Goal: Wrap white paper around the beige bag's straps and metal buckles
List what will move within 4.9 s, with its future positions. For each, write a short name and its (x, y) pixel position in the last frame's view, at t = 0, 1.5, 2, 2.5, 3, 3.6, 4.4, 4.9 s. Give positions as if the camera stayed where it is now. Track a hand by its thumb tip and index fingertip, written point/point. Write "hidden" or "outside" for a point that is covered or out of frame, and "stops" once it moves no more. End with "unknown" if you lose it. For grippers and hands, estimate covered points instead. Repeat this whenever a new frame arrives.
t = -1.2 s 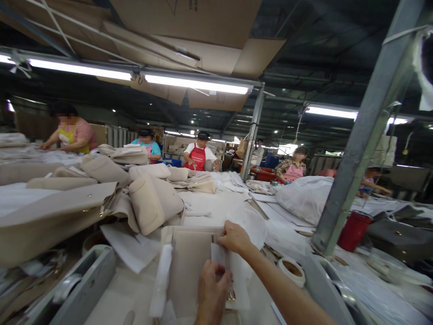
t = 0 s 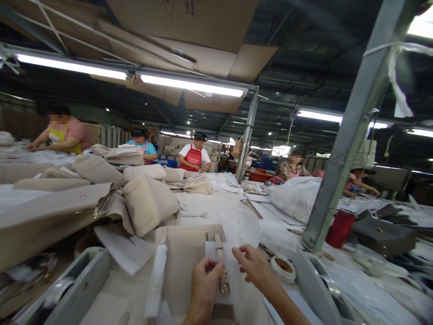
white wrapping paper sheet: (227, 265) (227, 271) (227, 269) (222, 263) (221, 276) (218, 268) stops
left hand: (225, 260)/(219, 271) (226, 264)/(225, 263) (227, 261)/(224, 262) (227, 263)/(223, 263) (227, 263)/(222, 262) (225, 262)/(221, 258) (219, 262)/(215, 259) (215, 263)/(218, 263)
right hand: (233, 247)/(235, 253) (230, 241)/(234, 248) (242, 256)/(242, 276) (230, 277)/(228, 259) (239, 266)/(221, 261) (224, 271)/(218, 256) (217, 246)/(217, 258) (217, 248)/(219, 259)

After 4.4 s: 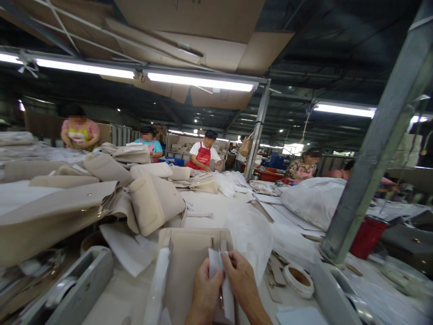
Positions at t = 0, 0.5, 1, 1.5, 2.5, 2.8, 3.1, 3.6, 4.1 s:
white wrapping paper sheet: (221, 278) (222, 279) (225, 279) (221, 261) (218, 283) stops
piece of clear tape: hidden hidden hidden hidden hidden hidden hidden outside (236, 270)
left hand: (225, 270)/(221, 266) (221, 271)/(224, 271) (221, 273)/(226, 258) (217, 276)/(224, 259) (227, 268)/(222, 272) (224, 269)/(224, 274) (225, 270)/(224, 273) (225, 269)/(225, 273) (226, 265)/(222, 275)
right hand: (223, 252)/(223, 265) (223, 253)/(225, 265) (225, 252)/(228, 265) (227, 249)/(229, 267) (245, 268)/(241, 265) (376, 309)/outside (364, 309)/outside outside (240, 277)/(244, 285)

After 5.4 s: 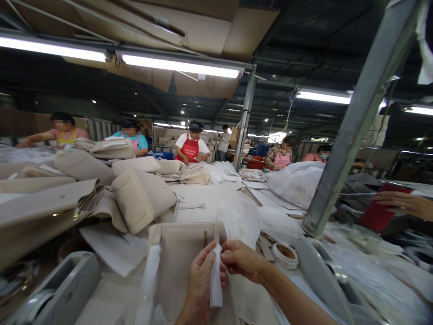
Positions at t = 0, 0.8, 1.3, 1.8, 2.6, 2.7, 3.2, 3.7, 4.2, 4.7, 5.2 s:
white wrapping paper sheet: (216, 275) (219, 276) (218, 270) (216, 268) (217, 257) (215, 257) (221, 276) (220, 281) (213, 279) (207, 278) (210, 278)
beige bag strap with metal buckle: (216, 271) (218, 270) (218, 267) (215, 266) (217, 257) (215, 257) (220, 272) (219, 277) (213, 274) stops
left hand: (217, 246)/(214, 243) (219, 253)/(215, 242) (222, 253)/(216, 241) (221, 253)/(218, 242) (217, 260)/(214, 238) (217, 258)/(206, 237) (208, 253)/(209, 257) (207, 260)/(203, 262) (202, 252)/(196, 256) (202, 252)/(198, 255) (196, 243)/(197, 247)
right hand: (222, 261)/(220, 257) (214, 253)/(219, 255) (215, 254)/(216, 252) (219, 252)/(211, 251) (216, 237)/(208, 234) (216, 236)/(208, 233) (214, 236)/(207, 234) (214, 238)/(207, 237) (212, 239)/(205, 240) (209, 240)/(203, 244) (213, 240)/(205, 243)

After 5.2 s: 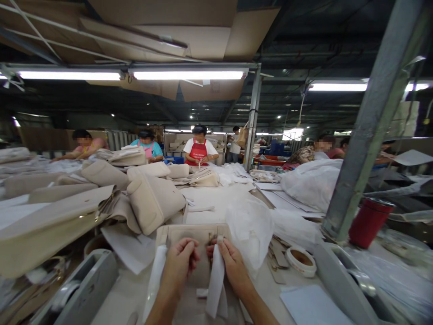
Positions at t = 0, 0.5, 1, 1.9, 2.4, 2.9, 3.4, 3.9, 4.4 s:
white wrapping paper sheet: (216, 280) (214, 283) (215, 289) (225, 276) (220, 278) (221, 274) (218, 277) stops
left hand: (201, 244)/(203, 249) (216, 249)/(216, 263) (220, 250)/(214, 259) (225, 270)/(232, 280) (224, 271)/(225, 279) (226, 275)/(226, 284) (221, 269)/(221, 282) (222, 268)/(221, 281) (227, 284)/(229, 291)
right hand: (219, 242)/(212, 246) (216, 245)/(210, 247) (217, 245)/(210, 248) (226, 268)/(222, 249) (225, 274)/(222, 255) (218, 292)/(219, 259) (220, 267)/(217, 274) (217, 264)/(218, 270) (218, 261)/(221, 268)

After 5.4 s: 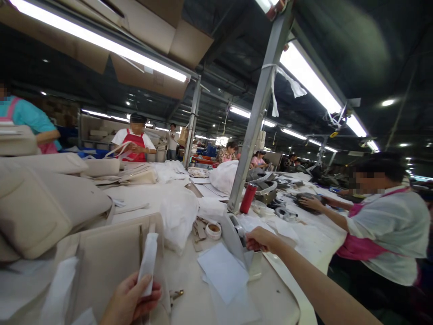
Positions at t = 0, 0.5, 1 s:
right hand: (242, 236)/(246, 243) (264, 259)/(270, 264) unknown

